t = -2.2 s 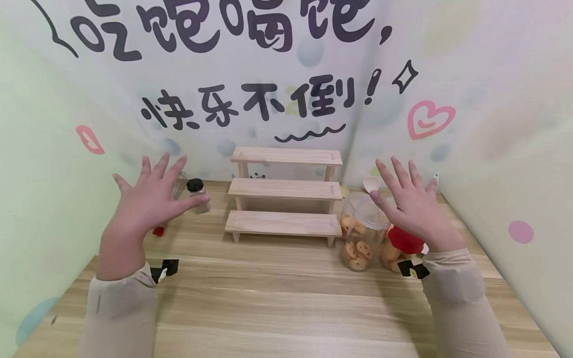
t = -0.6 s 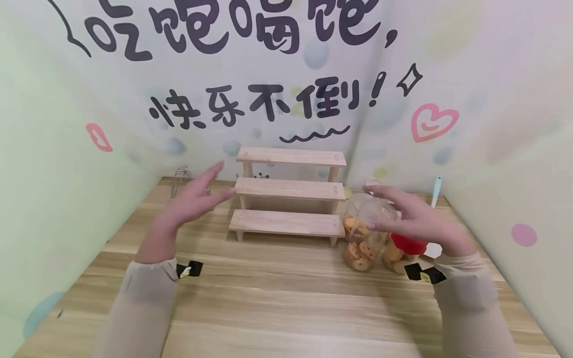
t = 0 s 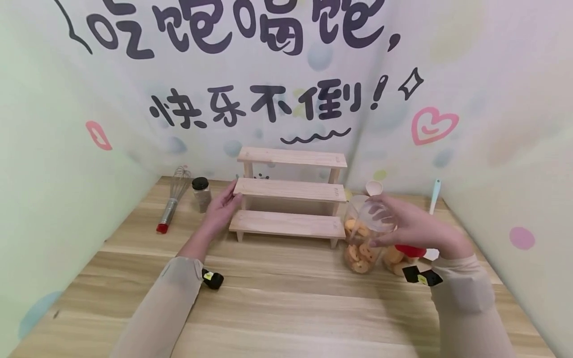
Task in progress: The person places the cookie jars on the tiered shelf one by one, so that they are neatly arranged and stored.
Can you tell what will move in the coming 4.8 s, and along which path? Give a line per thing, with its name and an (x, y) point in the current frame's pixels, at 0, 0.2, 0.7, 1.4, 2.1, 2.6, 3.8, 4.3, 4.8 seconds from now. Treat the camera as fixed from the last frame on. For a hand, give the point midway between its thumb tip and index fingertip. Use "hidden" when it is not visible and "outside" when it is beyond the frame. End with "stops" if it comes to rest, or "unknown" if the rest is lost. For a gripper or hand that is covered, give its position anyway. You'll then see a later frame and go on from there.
tall clear cookie jar: (367, 240) (366, 238) (370, 222) (357, 158) (318, 154) (292, 132) (274, 126) stops
right hand: (366, 222) (366, 219) (371, 203) (372, 139) (332, 139) (299, 119) (270, 145) (270, 152) (274, 150)

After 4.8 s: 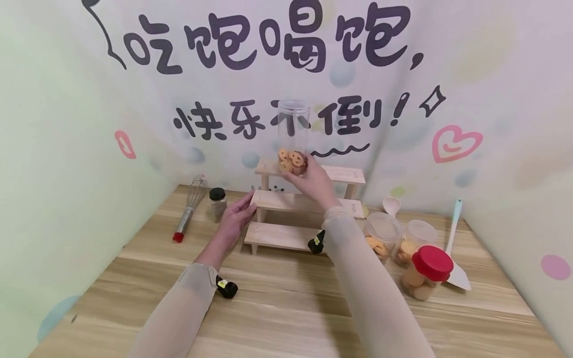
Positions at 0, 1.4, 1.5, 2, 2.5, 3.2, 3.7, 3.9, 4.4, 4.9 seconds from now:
wide clear cookie jar: (381, 238) (381, 238) (381, 238) (385, 237) (384, 236) (383, 237) (384, 238) (385, 239) (389, 233) (392, 220)
right hand: (292, 163) (370, 213) (378, 218) (384, 224) (381, 224) (379, 226) (378, 228) (378, 228) (383, 223) (392, 207)

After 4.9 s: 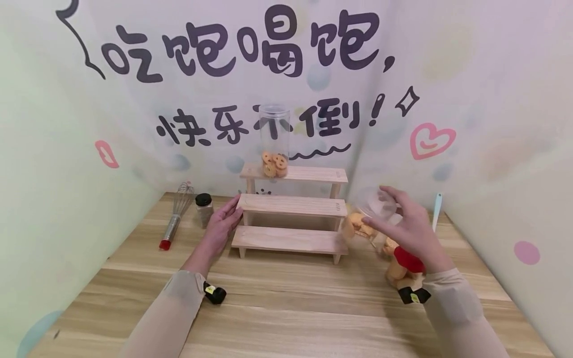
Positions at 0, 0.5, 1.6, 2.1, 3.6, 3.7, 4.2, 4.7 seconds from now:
wide clear cookie jar: (369, 216) (356, 179) (328, 166) (322, 164) (318, 157) stops
right hand: (371, 204) (363, 171) (330, 156) (323, 153) (321, 166) (321, 166) (322, 166) (324, 158)

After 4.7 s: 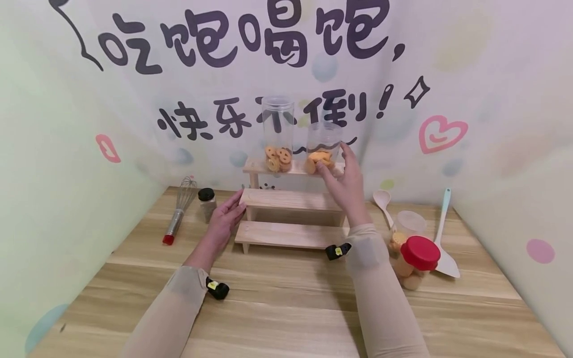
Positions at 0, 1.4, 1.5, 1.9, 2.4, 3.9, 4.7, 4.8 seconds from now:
red-lidded cookie jar: (415, 263) (415, 263) (415, 263) (414, 269) (405, 269) (401, 243) (360, 200) (350, 190)
right hand: (329, 152) (418, 233) (426, 238) (420, 265) (398, 283) (387, 253) (347, 213) (339, 204)

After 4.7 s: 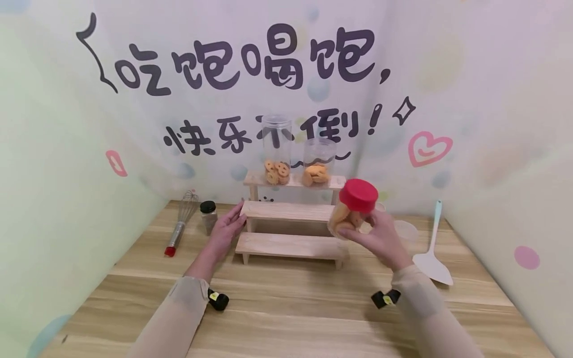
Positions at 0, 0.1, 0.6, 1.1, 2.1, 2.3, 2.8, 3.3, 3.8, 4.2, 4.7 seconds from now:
red-lidded cookie jar: (353, 208) (343, 199) (303, 176) (282, 186) (276, 197) stops
right hand: (341, 220) (334, 212) (294, 190) (272, 198) (272, 208) (272, 207) (272, 203) (273, 204) (273, 202) (277, 195) (295, 190)

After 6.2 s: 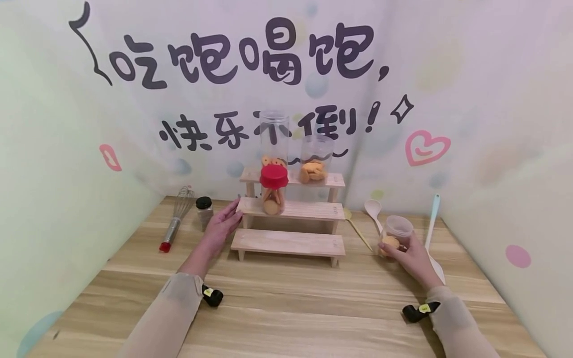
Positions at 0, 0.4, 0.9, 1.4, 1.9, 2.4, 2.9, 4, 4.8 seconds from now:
small clear cookie jar: (394, 238) (393, 238) (392, 238) (393, 236) (394, 234) (389, 220) (361, 196) (321, 195) (319, 194)
right hand: (385, 238) (386, 238) (384, 238) (385, 236) (386, 235) (379, 219) (349, 193) (314, 193) (315, 197)

